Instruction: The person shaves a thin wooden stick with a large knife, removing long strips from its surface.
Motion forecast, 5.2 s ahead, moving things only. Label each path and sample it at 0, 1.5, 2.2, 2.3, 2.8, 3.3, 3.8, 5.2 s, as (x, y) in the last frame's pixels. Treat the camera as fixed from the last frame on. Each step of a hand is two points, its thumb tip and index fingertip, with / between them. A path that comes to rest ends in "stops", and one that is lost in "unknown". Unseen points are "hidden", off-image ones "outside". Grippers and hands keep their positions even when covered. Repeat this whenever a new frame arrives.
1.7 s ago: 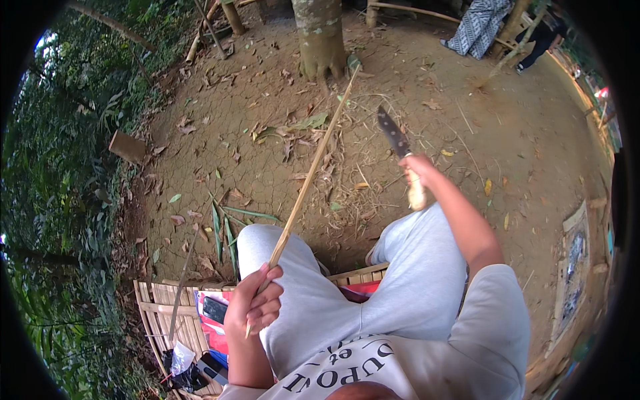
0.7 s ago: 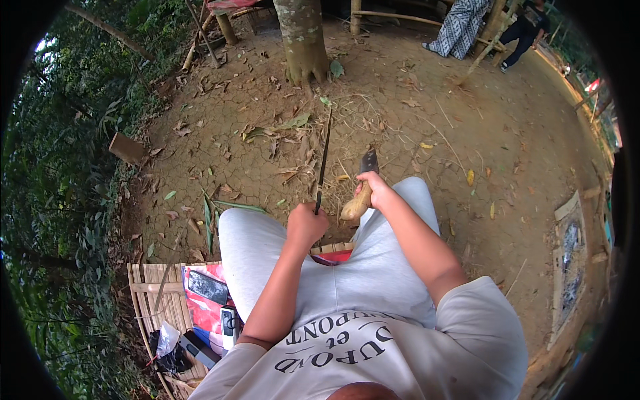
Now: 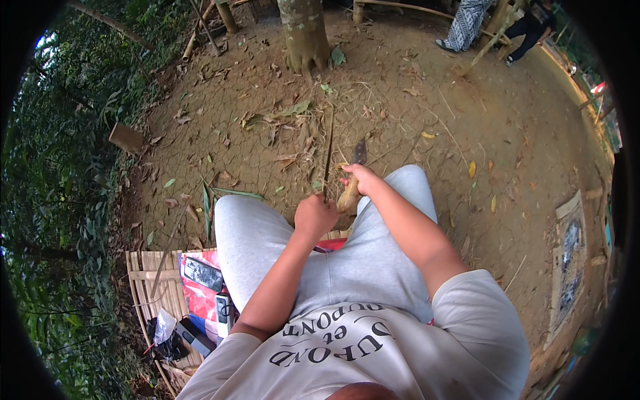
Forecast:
large knife with wooden handle: (356, 171) (347, 162) (334, 165) (335, 164) (325, 166) (326, 155) (326, 154) (306, 163)
thin wooden stick: (328, 160) (305, 181) (302, 177) (303, 176) (297, 174) stops
left hand: (332, 203)/(324, 206) (296, 200)/(301, 198) (296, 188)/(301, 189) (297, 187)/(303, 189) (287, 185)/(290, 188) (286, 181)/(288, 180) stops
right hand: (342, 166)/(344, 168) (341, 176)/(345, 174) (333, 165)/(348, 172) (331, 161)/(349, 174) (325, 161)/(342, 174) (325, 153)/(341, 167) (324, 151)/(338, 167) (314, 154)/(325, 173)

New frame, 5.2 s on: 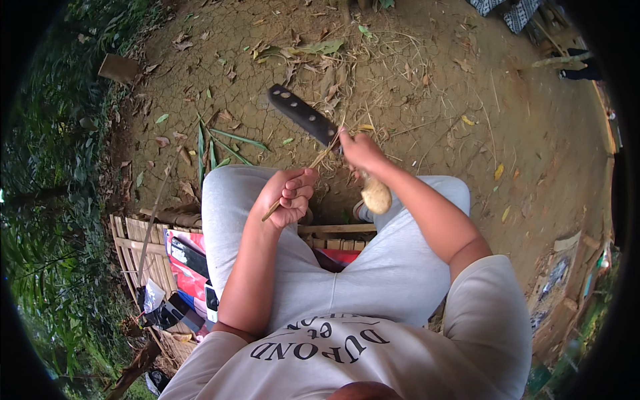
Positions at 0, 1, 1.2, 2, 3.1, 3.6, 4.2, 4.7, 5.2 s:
large knife with wooden handle: (330, 139) (343, 140) (328, 152) (324, 160) (337, 171) (378, 160) (441, 113) (435, 111) (427, 115)
thin wooden stick: (316, 163) (319, 163) (324, 167) (333, 168) (339, 176) (343, 160) (345, 151) (339, 155) (334, 159)
left hand: (306, 172)/(306, 174) (306, 173)/(315, 171) (312, 175)/(319, 177) (324, 171)/(324, 180) (350, 153)/(352, 162) (342, 150)/(348, 160) (338, 154)/(346, 159) (328, 159)/(339, 163) (322, 166)/(336, 169)
right hand: (343, 131)/(352, 158) (350, 127)/(358, 158) (338, 142)/(351, 173) (326, 151)/(346, 187) (350, 162)/(359, 205) (394, 146)/(383, 205) (449, 95)/(434, 109) (425, 118)/(448, 123) (417, 117)/(436, 128)

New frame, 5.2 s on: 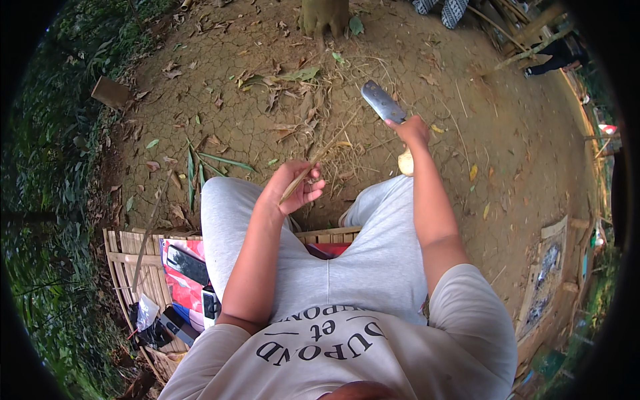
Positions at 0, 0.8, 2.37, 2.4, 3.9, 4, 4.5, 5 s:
large knife with wooden handle: (396, 120) (343, 143) (333, 144) (337, 143) (305, 156) (317, 151) (324, 150) (322, 152)
thin wooden stick: (318, 157) (307, 170) (298, 173) (299, 173) (289, 173) (290, 172) (293, 172) (301, 169)
left hand: (309, 164)/(321, 166) (293, 176)/(307, 179) (286, 178)/(302, 178) (286, 178)/(302, 178) (281, 172)/(298, 171) (281, 173)/(299, 171) (284, 174)/(302, 173) (293, 175)/(308, 174)
right hand: (387, 123)/(405, 131) (335, 141)/(352, 155) (328, 140)/(342, 155) (327, 141)/(341, 156) (314, 148)/(329, 173) (321, 142)/(335, 167) (326, 137)/(337, 164) (327, 141)/(336, 167)

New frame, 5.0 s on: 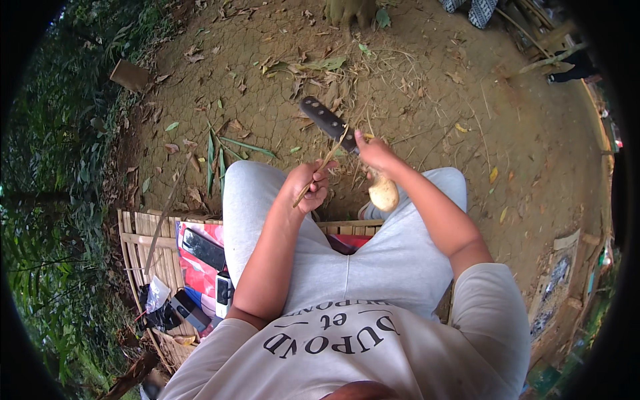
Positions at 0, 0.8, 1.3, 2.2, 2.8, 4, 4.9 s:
large knife with wooden handle: (349, 142) (354, 147) (351, 149) (334, 143) (322, 150) (317, 155) (336, 147)
thin wooden stick: (328, 158) (336, 164) (327, 164) (313, 160) (312, 162) (314, 167) (331, 154)
left hand: (319, 163)/(334, 163) (329, 168)/(343, 169) (314, 174)/(332, 175) (295, 174)/(315, 173) (296, 175)/(315, 174) (303, 173)/(322, 172) (327, 155)/(332, 161)
right hand: (355, 132)/(362, 159) (350, 145)/(364, 163) (346, 149)/(362, 167) (334, 142)/(351, 161) (327, 149)/(344, 172) (327, 147)/(338, 175) (340, 142)/(342, 168)

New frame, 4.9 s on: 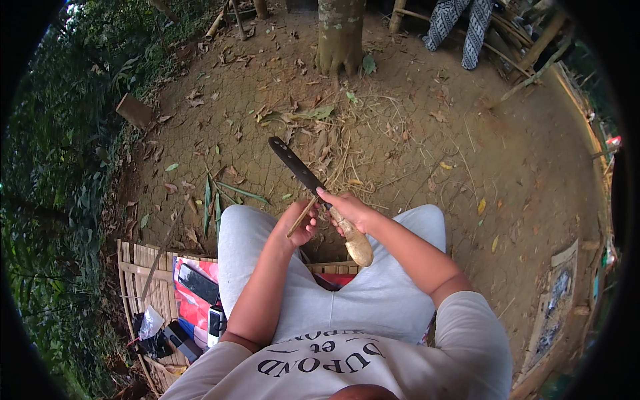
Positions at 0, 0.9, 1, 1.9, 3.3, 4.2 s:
large knife with wooden handle: (318, 193) (328, 202) (328, 202) (344, 206) (392, 173) (390, 165)
thin wooden stick: (314, 200) (318, 204) (319, 203) (328, 197) (325, 196) (323, 195)
left hand: (311, 201)/(315, 206) (321, 195)/(324, 200) stops
right hand: (320, 189)/(324, 213) (329, 197)/(338, 223) (330, 197)/(338, 225) (344, 189)/(346, 218) (395, 159)/(386, 179) (388, 159)/(390, 177)

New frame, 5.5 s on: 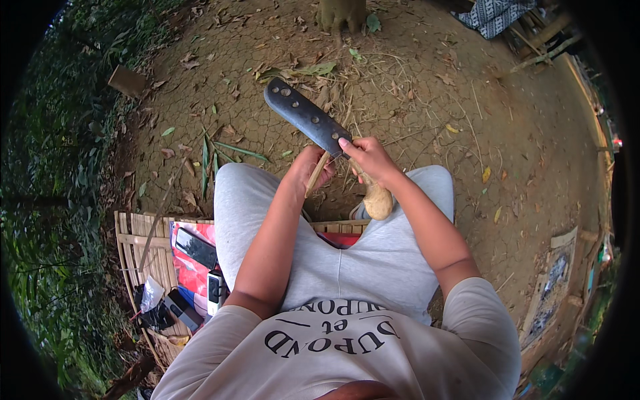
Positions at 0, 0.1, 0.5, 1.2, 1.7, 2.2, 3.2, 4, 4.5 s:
large knife with wooden handle: (333, 141) (332, 141) (330, 146) (321, 147) (319, 156) (323, 152) (326, 150) (315, 166) (326, 150)
thin wooden stick: (325, 158) (324, 158) (322, 161) (312, 166) (309, 171) (312, 168) (316, 167) (311, 192) (322, 169)
right hand: (342, 141)/(347, 159) (341, 143)/(347, 161) (339, 148)/(344, 168) (334, 151)/(339, 169) (331, 164)/(337, 174) (318, 182)/(331, 171) (329, 152)/(336, 172) (318, 189)/(332, 185) (332, 163)/(346, 180)

